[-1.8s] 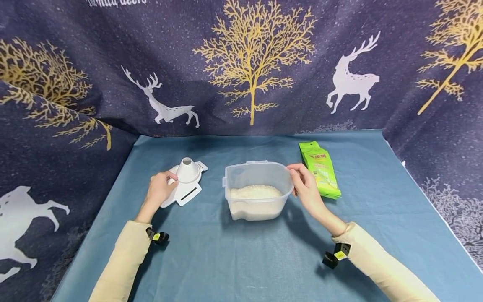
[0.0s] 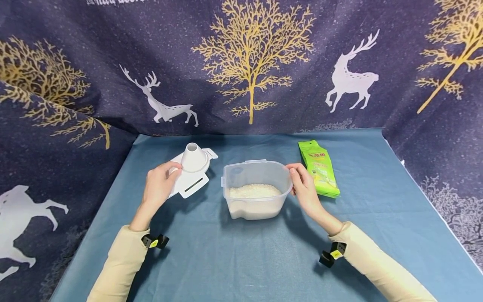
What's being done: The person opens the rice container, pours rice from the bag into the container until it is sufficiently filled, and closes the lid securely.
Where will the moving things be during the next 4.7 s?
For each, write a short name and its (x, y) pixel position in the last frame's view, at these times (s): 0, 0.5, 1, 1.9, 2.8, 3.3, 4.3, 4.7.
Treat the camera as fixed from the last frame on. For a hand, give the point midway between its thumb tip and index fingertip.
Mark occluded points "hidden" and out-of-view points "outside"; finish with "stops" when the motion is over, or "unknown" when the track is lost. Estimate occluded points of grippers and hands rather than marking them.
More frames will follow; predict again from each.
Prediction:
white lid with spout: (188, 171) (188, 165) (190, 159) (200, 156) (224, 164) (242, 171) (257, 177) (262, 178)
clear plastic rice container: (256, 191) (256, 191) (256, 192) (257, 192) (258, 193) (259, 197) (258, 208) (258, 208)
left hand: (178, 169) (177, 163) (179, 156) (188, 155) (207, 161) (227, 170) (249, 174) (255, 175)

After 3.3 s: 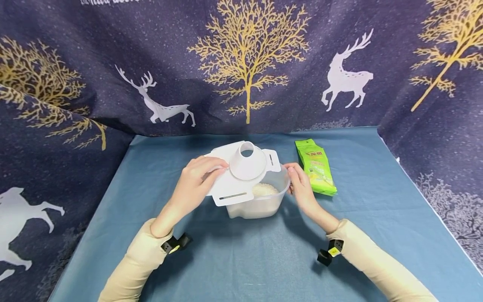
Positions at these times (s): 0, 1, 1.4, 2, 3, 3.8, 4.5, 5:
white lid with spout: (239, 170) (254, 176) (259, 177) (262, 177) (257, 177) stops
clear plastic rice container: (256, 195) (255, 206) stops
left hand: (224, 169) (246, 173) (252, 174) (256, 173) (239, 164) (236, 168) (238, 169) (249, 170)
right hand: (285, 169) (288, 169) (292, 167) (291, 168) (285, 166) (275, 169) (278, 162) (278, 160)

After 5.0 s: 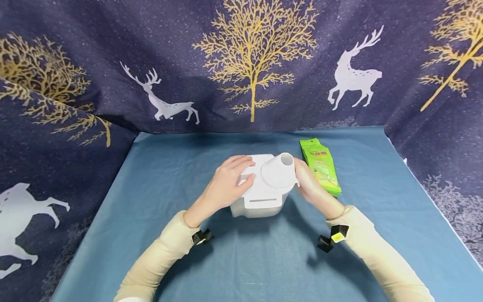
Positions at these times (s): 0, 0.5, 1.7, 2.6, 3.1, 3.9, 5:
left hand: (253, 170) (253, 171) (252, 172) (242, 162) (238, 157) (239, 160) (245, 172)
right hand: (283, 159) (289, 164) (291, 165) (281, 149) (280, 151) (278, 155) (273, 161)

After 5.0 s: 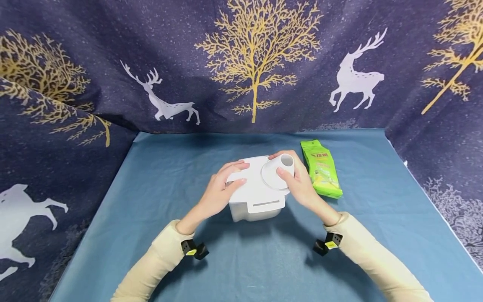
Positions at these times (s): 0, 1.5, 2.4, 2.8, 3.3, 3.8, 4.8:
clear plastic rice container: (256, 211) (255, 218) (256, 223) stops
left hand: (247, 174) (249, 197) (252, 199) (250, 190) (245, 173) (240, 164) unknown
right hand: (275, 163) (266, 150) (264, 148) (266, 148) (271, 148) (273, 148) (273, 154)

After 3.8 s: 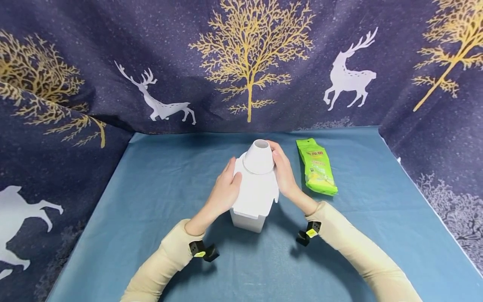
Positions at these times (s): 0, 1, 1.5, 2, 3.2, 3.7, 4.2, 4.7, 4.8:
right hand: (268, 146) (269, 152) (268, 153) (269, 154) (269, 155) (270, 155) (268, 155) (271, 155) (271, 158)

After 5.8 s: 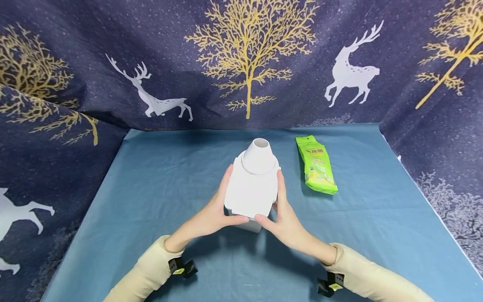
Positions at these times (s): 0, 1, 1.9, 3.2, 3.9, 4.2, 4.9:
white lid with spout: (253, 181) (250, 166) (250, 164) (249, 153) (250, 150) (249, 148) (249, 145)
clear plastic rice container: (248, 224) (246, 207) (246, 207) (246, 194) (246, 191) (245, 189) (245, 186)
right hand: (268, 194) (264, 174) (265, 172) (265, 159) (265, 156) (265, 154) (263, 151)

